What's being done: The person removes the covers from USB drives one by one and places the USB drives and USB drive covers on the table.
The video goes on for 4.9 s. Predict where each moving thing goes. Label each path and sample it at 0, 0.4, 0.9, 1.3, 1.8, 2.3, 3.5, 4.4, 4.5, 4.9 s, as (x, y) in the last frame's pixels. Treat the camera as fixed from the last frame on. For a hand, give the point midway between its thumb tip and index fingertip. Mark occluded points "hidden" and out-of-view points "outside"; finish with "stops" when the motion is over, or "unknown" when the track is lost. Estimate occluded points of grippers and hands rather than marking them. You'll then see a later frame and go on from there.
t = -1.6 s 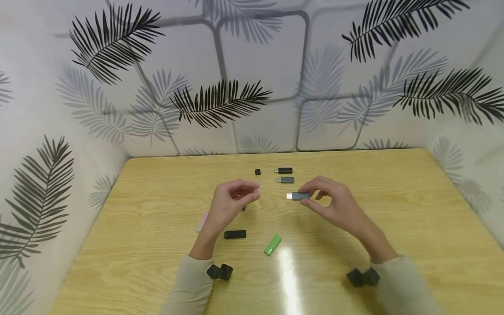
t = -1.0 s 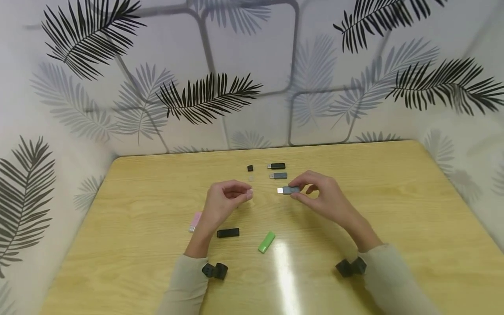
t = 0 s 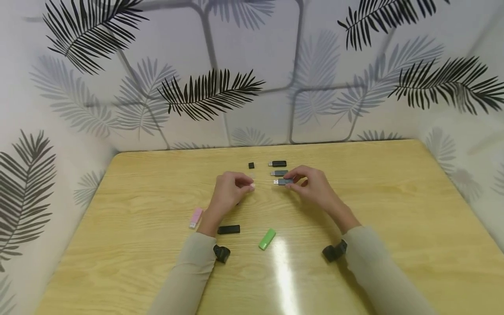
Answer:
purple USB drive: (238, 202) (238, 202) (238, 202) (238, 202) (238, 202) (238, 202) (250, 198) (273, 204) (274, 205) (278, 206)
clear USB cap: hidden hidden hidden hidden hidden (237, 190) (249, 189) (271, 194) stops
left hand: (255, 183) (255, 183) (256, 183) (255, 183) (247, 182) (237, 188) (253, 193) (273, 197) stops
right hand: (284, 180) (283, 181) (282, 182) (282, 183) (283, 179) (285, 176) (282, 184) (275, 195) stops

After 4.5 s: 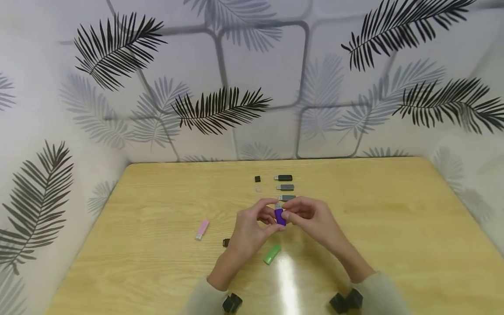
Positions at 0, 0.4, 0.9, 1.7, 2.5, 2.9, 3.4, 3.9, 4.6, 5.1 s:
purple USB drive: (280, 216) (284, 217) (284, 217) (284, 213) (285, 214) (292, 211) (299, 205) (298, 205) (296, 204) (292, 204)
clear USB cap: (279, 207) (279, 208) (274, 211) (272, 213) (273, 214) (264, 210) (256, 206) stops
left hand: (281, 210) (280, 208) (276, 209) (275, 209) (276, 212) (269, 208) (260, 202) stops
right hand: (282, 207) (283, 207) (282, 208) (281, 211) (283, 212) (289, 210) (298, 204) (297, 204) (295, 202) (290, 202)

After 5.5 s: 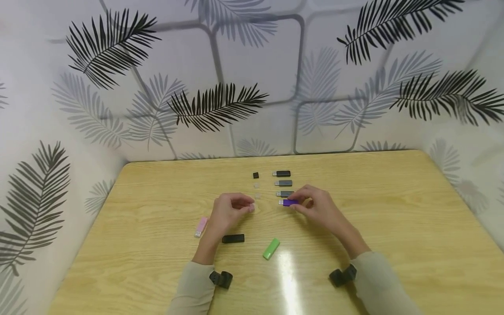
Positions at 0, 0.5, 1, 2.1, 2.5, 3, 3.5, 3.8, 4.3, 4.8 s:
green USB cap: (267, 255) (267, 255) (267, 255) (267, 255) (267, 255) (267, 255) (267, 255) (267, 255) (268, 252) (271, 245)
left hand: (255, 201) (255, 202) (258, 202) (259, 201) (257, 200) (254, 211) (255, 226) (259, 234) (266, 242) (274, 238)
right hand: (288, 200) (288, 201) (287, 202) (290, 199) (294, 196) (287, 212) (279, 230) (274, 235) (276, 242) (281, 236)

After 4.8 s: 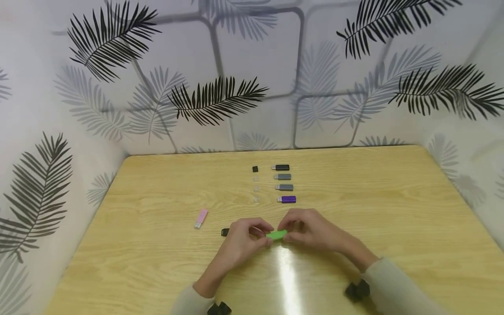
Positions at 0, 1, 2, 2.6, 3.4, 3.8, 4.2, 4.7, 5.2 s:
green USB drive: (279, 234) (282, 215) (280, 207) (279, 210) (288, 204) (287, 207) (287, 208) (289, 211) (290, 213)
green USB cap: (269, 237) (271, 214) (268, 207) (267, 210) (254, 206) (256, 208) (255, 208) (255, 210) (254, 214)
left hand: (272, 230) (275, 211) (272, 204) (271, 207) (259, 203) (259, 204) (258, 205) (258, 207) (257, 211)
right hand: (279, 229) (284, 212) (281, 205) (281, 207) (290, 203) (289, 204) (288, 205) (292, 208) (293, 210)

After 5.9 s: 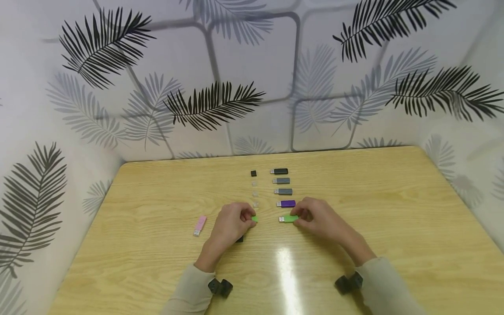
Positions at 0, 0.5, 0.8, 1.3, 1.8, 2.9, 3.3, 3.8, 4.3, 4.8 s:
black USB drive: (233, 239) (233, 239) (233, 239) (233, 239) (230, 238) (242, 234) (249, 233) (255, 235) (261, 233) (266, 218)
black USB cap: (240, 239) (240, 239) (240, 239) (240, 239) (240, 238) (252, 231) (258, 230) (261, 226) (263, 221) (263, 208)
left hand: (256, 215) (255, 213) (250, 210) (243, 219) (236, 232) (246, 229) (251, 230) (256, 227) (260, 220) (263, 209)
right hand: (292, 215) (292, 215) (292, 213) (291, 212) (286, 212) (260, 223) (258, 226) (260, 221) (265, 218) (270, 214)

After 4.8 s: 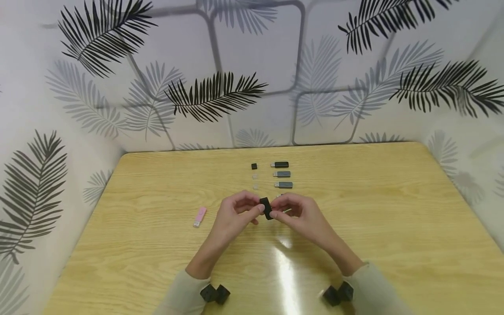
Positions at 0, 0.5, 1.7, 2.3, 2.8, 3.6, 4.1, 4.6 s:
black USB drive: (267, 211) (271, 211) (273, 215) (279, 225) (278, 225) (302, 207) (296, 210) (290, 219)
black USB cap: (264, 201) (261, 204) (262, 215) (267, 225) (266, 225) (239, 206) (245, 212) (255, 221)
left hand: (263, 202) (265, 201) (267, 213) (271, 221) (269, 221) (244, 203) (250, 209) (257, 218)
right hand: (270, 207) (273, 206) (272, 214) (279, 222) (278, 222) (302, 206) (295, 207) (291, 215)

